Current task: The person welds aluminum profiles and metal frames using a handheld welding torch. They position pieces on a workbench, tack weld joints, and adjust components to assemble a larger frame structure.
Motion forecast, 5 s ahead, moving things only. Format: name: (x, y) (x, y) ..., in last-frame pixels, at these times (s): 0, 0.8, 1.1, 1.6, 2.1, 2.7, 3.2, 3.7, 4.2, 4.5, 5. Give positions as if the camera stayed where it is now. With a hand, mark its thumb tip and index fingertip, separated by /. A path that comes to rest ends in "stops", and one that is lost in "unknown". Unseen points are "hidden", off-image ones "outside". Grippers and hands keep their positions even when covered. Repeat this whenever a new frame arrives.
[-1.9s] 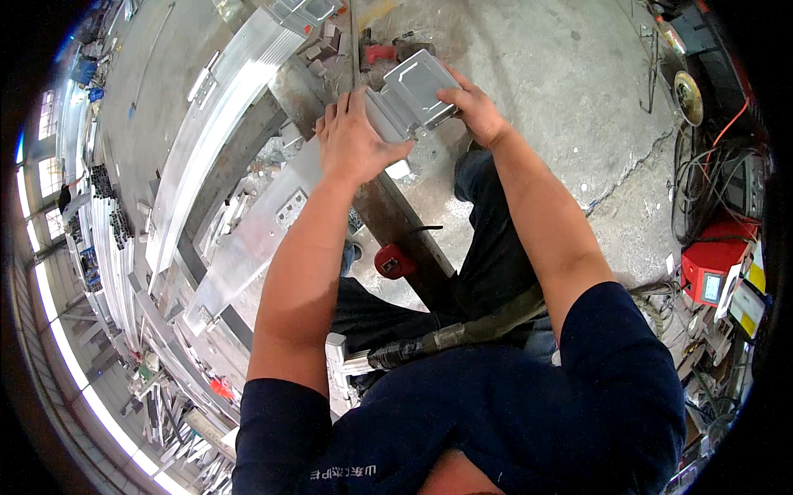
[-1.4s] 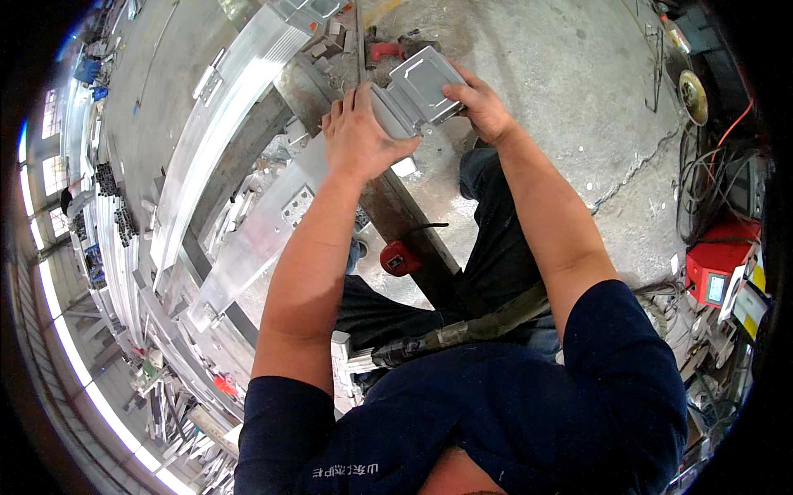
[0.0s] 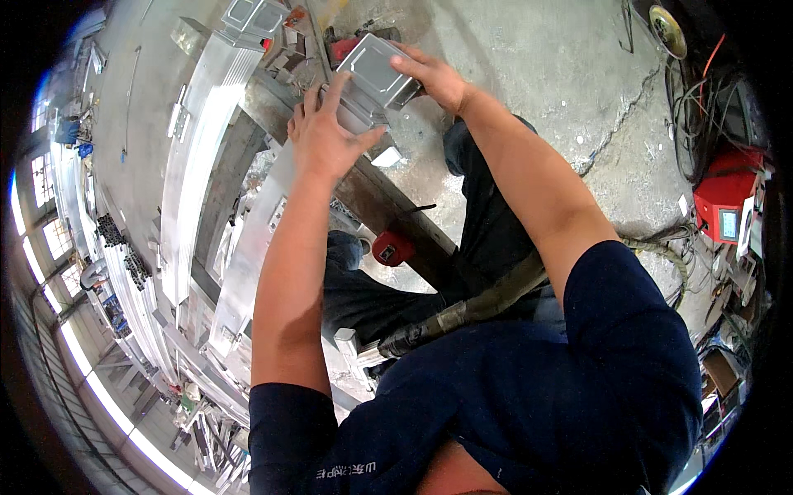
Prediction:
silver handheld welding torch: (356, 353) (356, 353) (356, 353) (356, 353) (356, 353) (356, 353) (356, 353) (367, 346) (545, 243) (466, 160) (429, 138)
left hand: (379, 131)/(342, 77) (375, 127)/(346, 98) (375, 125)/(346, 97) (378, 122)/(347, 99) (378, 125)/(347, 98) (377, 127)/(346, 96) (383, 117)/(348, 82) stops
right hand: (390, 62)/(387, 46) (411, 89)/(401, 97) (388, 116)/(374, 117) (390, 114)/(377, 116) (390, 116)/(377, 117) (389, 113)/(373, 117) (396, 324)/(403, 313) (381, 360)/(388, 353) (555, 283)/(549, 231) (474, 193)/(477, 155) (440, 168)/(454, 139)

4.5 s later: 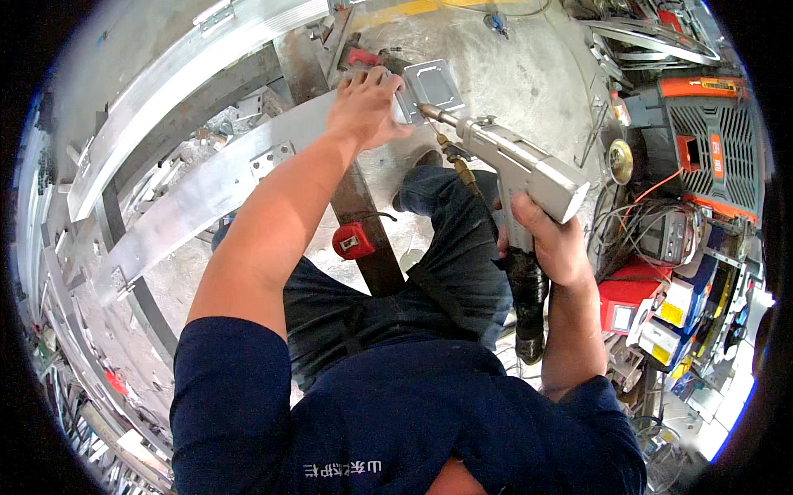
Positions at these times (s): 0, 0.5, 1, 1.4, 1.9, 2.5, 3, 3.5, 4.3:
long square aluminum post: (235, 172) (234, 174) (234, 174) (232, 173) (230, 169) (245, 170) (239, 177) (222, 179) (243, 209)
square gray metal post cap: (430, 88) (430, 88) (431, 89) (430, 90) (428, 92) (424, 92) (410, 88) (376, 76) (393, 107)
silver handheld welding torch: (525, 171) (493, 149) (491, 150) (496, 151) (552, 185) (521, 228) (515, 214) (490, 79) (489, 143)
left hand: (405, 127)/(398, 86) (406, 124)/(398, 86) (407, 133)/(399, 85) (408, 127)/(403, 81) (363, 147)/(342, 70) (249, 165)/(250, 145) (240, 198)/(226, 141) (229, 207)/(203, 154) (263, 233)/(225, 206)
right hand: (512, 197)/(505, 178) (486, 174)/(485, 162) (484, 174)/(481, 168) (482, 175)/(479, 164) (554, 203)/(532, 205) (509, 250)/(506, 231) (502, 232)/(505, 219) (486, 94)/(484, 104) (482, 162)/(487, 154)

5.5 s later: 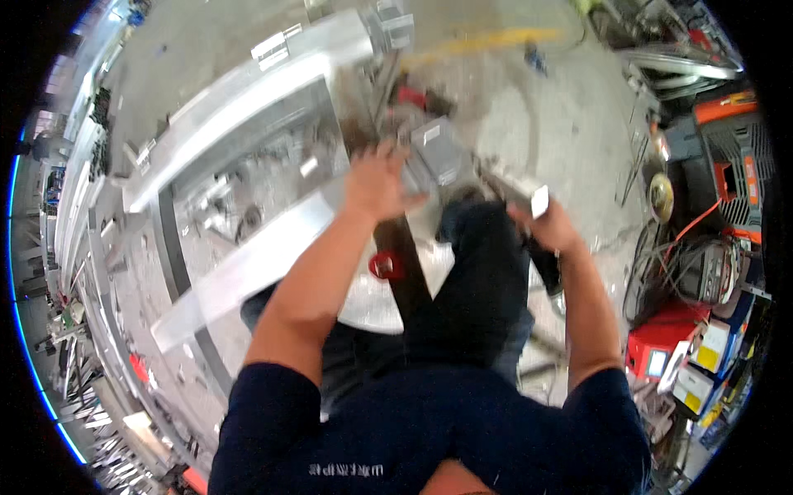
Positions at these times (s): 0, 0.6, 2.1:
long square aluminum post: (295, 233) (270, 238) (280, 236)
silver handheld welding torch: (518, 193) (428, 323) (319, 382)
left hand: (422, 199)/(402, 152) (412, 182)/(400, 153) (414, 177)/(409, 149)
right hand: (508, 210)/(518, 202) (436, 349)/(414, 323) (474, 128)/(470, 134)

